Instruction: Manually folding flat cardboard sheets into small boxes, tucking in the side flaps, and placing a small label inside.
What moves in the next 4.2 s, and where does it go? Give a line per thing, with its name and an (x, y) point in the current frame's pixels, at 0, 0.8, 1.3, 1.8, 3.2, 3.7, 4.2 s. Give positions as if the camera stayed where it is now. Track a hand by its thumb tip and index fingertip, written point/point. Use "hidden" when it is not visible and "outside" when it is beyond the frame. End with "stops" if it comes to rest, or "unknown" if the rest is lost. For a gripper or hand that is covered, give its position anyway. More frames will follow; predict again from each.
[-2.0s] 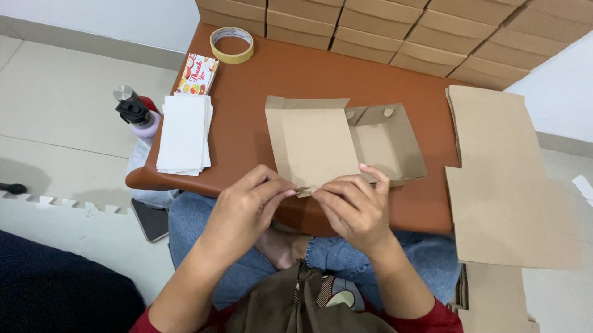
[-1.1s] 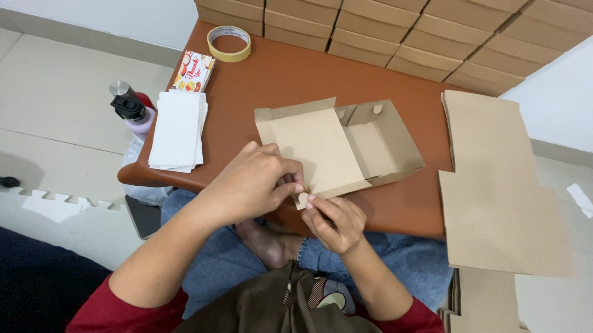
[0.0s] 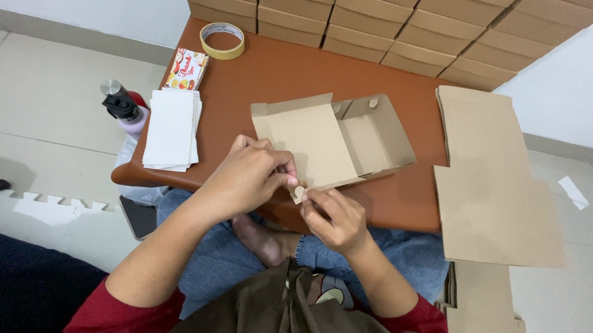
brown cardboard box with hinged lid: (332, 144) (330, 145) (331, 140) (338, 159) (348, 137) (344, 139) (343, 140)
left hand: (289, 181)/(284, 183) (295, 186)/(289, 184) (296, 198)/(303, 191) (304, 225)/(307, 176) (355, 196)/(354, 200) (356, 196)/(351, 203) (356, 204)/(353, 203)
right hand: (304, 201)/(306, 204) (304, 199)/(306, 201) (311, 201)/(316, 204) (354, 226)/(344, 231) (375, 192)/(371, 187) (372, 196)/(366, 192) (359, 214)/(367, 198)

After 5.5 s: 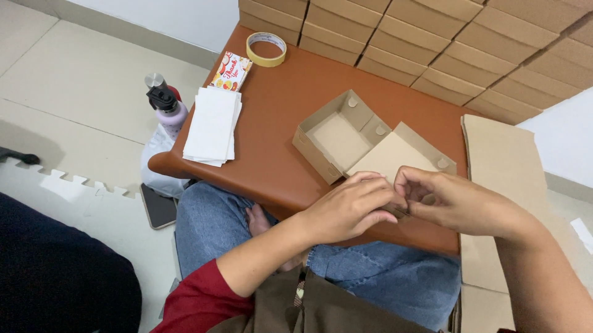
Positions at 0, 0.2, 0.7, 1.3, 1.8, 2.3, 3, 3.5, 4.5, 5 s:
brown cardboard box with hinged lid: (369, 150) (370, 147) (382, 151) (373, 138) (373, 140) (373, 140) (373, 140) (373, 140) (373, 140) (369, 148)
white paper sheet: (211, 125) (211, 125) (211, 125) (211, 125) (210, 119) (216, 122) (358, 172) (363, 173) (369, 167) (368, 168)
left hand: (392, 219)/(400, 207) (398, 207)/(399, 200) (345, 226)/(334, 192) (352, 202)/(358, 189) (200, 162)/(193, 144) (219, 159)/(200, 126) (335, 168)/(330, 156) (332, 162)/(333, 168) (339, 172)/(337, 164) (341, 115)/(335, 113)
right hand: (414, 207)/(405, 207) (414, 201)/(407, 203) (470, 167)/(467, 169) (377, 206)/(379, 199) (220, 165)/(214, 152) (237, 144)/(230, 141) (375, 197)/(368, 192) (364, 182)/(373, 195) (362, 181)/(365, 194) (417, 148)/(415, 139)

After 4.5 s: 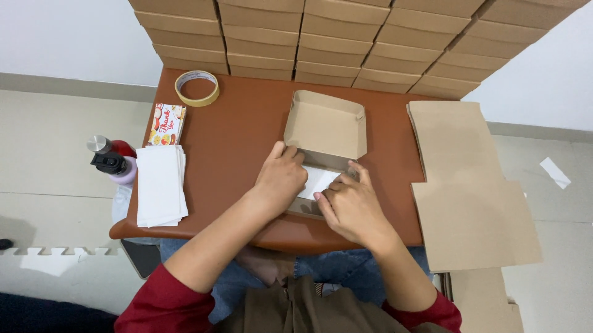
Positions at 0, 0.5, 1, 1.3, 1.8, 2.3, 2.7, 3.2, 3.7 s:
brown cardboard box with hinged lid: (322, 150) (322, 152) (315, 166) (315, 184) (310, 194) (311, 188) (312, 186) (389, 153) outside
white paper sheet: (319, 181) (310, 191) (310, 191) (310, 191) hidden hidden hidden hidden hidden
left hand: (299, 183)/(295, 175) (285, 126)/(281, 123) (264, 158)/(269, 149) (265, 169)/(274, 149) (271, 235)/(276, 202) (278, 222)/(283, 206) (273, 222)/(279, 205) (346, 178)/(354, 157) (518, 20)/outside
right hand: (318, 192)/(327, 201) (368, 142)/(366, 131) (358, 160)/(365, 153) (356, 176)/(351, 158) (352, 227)/(354, 194) (351, 215)/(347, 201) (354, 215)/(351, 196) (410, 193)/(425, 172) outside

